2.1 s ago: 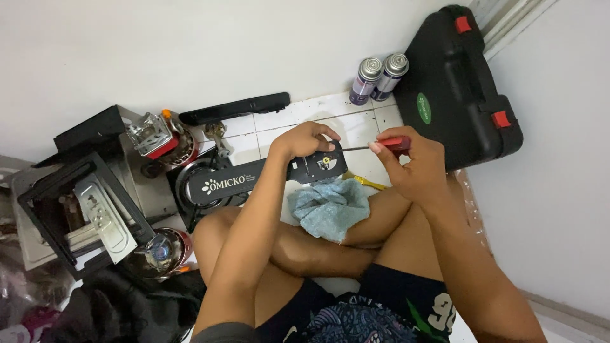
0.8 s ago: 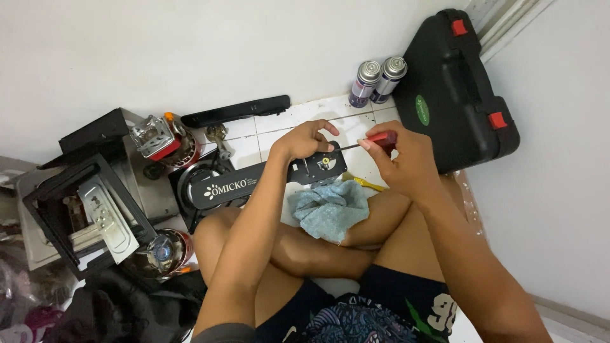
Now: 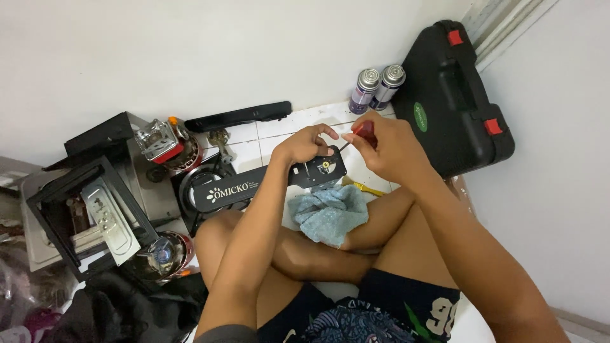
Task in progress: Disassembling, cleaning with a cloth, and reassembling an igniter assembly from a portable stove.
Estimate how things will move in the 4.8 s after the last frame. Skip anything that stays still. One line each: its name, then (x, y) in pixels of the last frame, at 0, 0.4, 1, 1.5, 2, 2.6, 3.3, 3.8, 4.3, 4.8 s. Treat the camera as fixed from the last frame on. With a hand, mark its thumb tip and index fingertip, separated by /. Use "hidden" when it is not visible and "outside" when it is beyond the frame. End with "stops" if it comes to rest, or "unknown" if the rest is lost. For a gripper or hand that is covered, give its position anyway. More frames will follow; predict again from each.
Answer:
red-handled screwdriver: (356, 135) (356, 136) (355, 139) (349, 138) (344, 136) (344, 132) (345, 136) (345, 136) (346, 135) (342, 137)
right hand: (351, 138)/(351, 131) (351, 138)/(351, 128) (358, 139)/(353, 133) (356, 139)/(343, 116) (353, 118)/(357, 121) (354, 121)/(360, 115) (361, 127)/(357, 114) (367, 124)/(364, 126) (365, 133)/(363, 110) (362, 126)/(358, 121)

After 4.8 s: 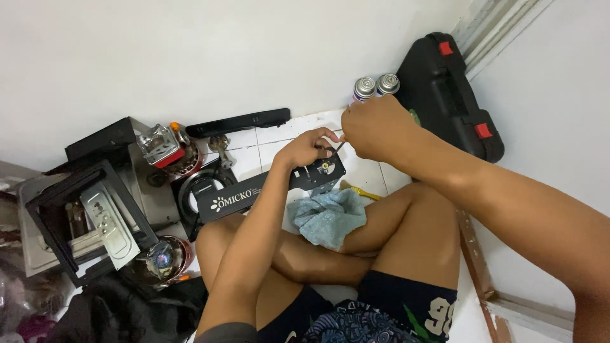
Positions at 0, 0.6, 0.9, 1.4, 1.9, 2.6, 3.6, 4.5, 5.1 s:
red-handled screwdriver: (343, 142) (343, 143) (346, 139) (346, 140) (346, 134) (347, 135) (346, 133) (391, 139) (395, 169)
black OMICKO stove panel with metal igniter bracket: (265, 188) (265, 187) (265, 190) (266, 190) (265, 190) (265, 191) (264, 191) (265, 193) (277, 201)
left hand: (327, 154)/(336, 142) (329, 156)/(335, 143) (329, 155)/(335, 143) (329, 156)/(334, 142) (328, 155)/(335, 142) (329, 159)/(334, 143) (324, 153)/(334, 140) (328, 157)/(333, 143) (341, 173)/(331, 146)
right hand: (362, 131)/(358, 127) (350, 128)/(359, 116) (359, 129)/(357, 120) (354, 120)/(363, 125) (366, 127)/(360, 118) (353, 115)/(362, 110) (357, 120)/(362, 117) (404, 119)/(422, 141) (413, 176)/(405, 183)

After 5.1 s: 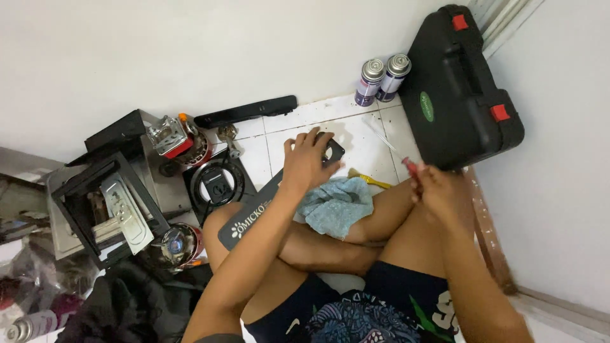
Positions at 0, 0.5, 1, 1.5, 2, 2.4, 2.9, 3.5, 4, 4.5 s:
red-handled screwdriver: (402, 158) (393, 176) (390, 177) (404, 171) (414, 170) (420, 168) (417, 167) (406, 171) (379, 180) (338, 194)
black OMICKO stove panel with metal igniter bracket: (276, 193) (275, 204) (275, 176) (310, 147) (314, 156) (310, 136) (305, 132) (321, 164) (326, 171) (324, 161)
left hand: (341, 164)/(332, 135) (323, 182)/(302, 142) (316, 155)/(289, 122) (296, 134)/(281, 135) (300, 144)/(295, 152) (293, 121)/(288, 127) (304, 113)/(300, 96) (330, 152)/(329, 145) (334, 163)/(331, 159) (332, 179)/(307, 151)
right hand: (422, 165)/(413, 172) (408, 182)/(396, 193) (404, 184)/(391, 199) (419, 181)/(398, 193) (429, 182)/(407, 190) (433, 182)/(412, 188) (420, 178)/(404, 183) (410, 183)/(395, 188) (378, 200)/(378, 189) (339, 203)/(346, 195)

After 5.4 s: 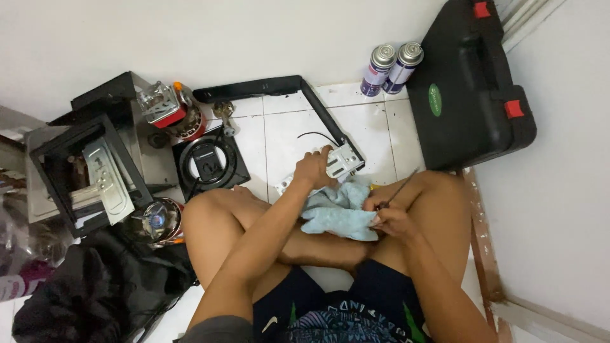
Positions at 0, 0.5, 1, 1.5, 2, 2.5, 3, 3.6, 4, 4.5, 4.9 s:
red-handled screwdriver: (390, 200) (379, 218) (350, 236) (373, 173) (370, 155) (355, 153) (351, 151) (347, 154) (340, 156) (346, 151) (346, 152)
black OMICKO stove panel with metal igniter bracket: (335, 162) (331, 173) (319, 165) (312, 165) stops
light blue cloth: (338, 211) (336, 218) (327, 218) (321, 219) stops
left hand: (334, 182)/(328, 149) (324, 195)/(329, 157) (308, 183)/(315, 152) (326, 180)/(322, 144) (325, 180)/(331, 151) (320, 178)/(327, 150) (321, 179)/(328, 149) (322, 179)/(328, 150) (322, 179)/(328, 150) (325, 180)/(330, 152) (329, 175)/(334, 167)
right hand: (376, 222)/(371, 219) (370, 242)/(374, 236) (344, 252)/(346, 249) (377, 195)/(378, 179) (373, 151)/(378, 145) (351, 151)/(355, 144) (346, 152)/(349, 144) (344, 154)/(343, 147) (333, 159)/(341, 156) (338, 147)/(354, 152) (342, 153)/(351, 150)

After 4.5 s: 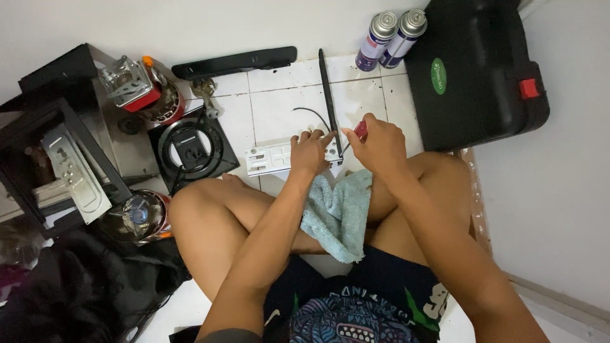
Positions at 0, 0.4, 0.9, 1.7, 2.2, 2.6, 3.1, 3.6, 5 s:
left hand: (328, 164)/(333, 134) (333, 159)/(337, 151) stops
right hand: (348, 130)/(364, 136) (353, 138)/(363, 135) (357, 138)/(369, 136) (357, 139)/(366, 137) (355, 151)/(363, 148) (354, 149)/(359, 144) (350, 135)/(357, 147) (350, 132)/(363, 147) (346, 137)/(365, 145)

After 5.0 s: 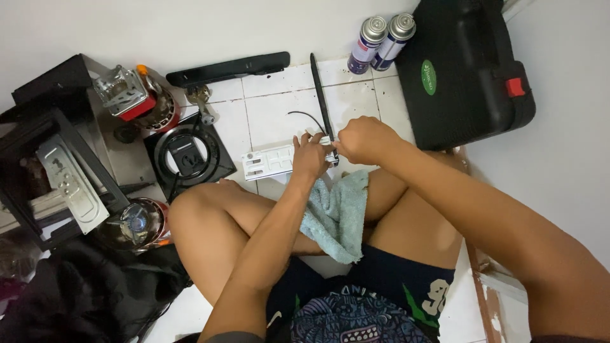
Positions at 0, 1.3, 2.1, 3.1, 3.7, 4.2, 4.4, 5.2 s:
right hand: (339, 140)/(357, 147) (353, 144)/(341, 137) (343, 146)/(335, 140) (332, 139)/(335, 137) (338, 148)/(333, 149) (341, 138)/(338, 128) (337, 140)/(326, 133) (338, 141)/(337, 139)

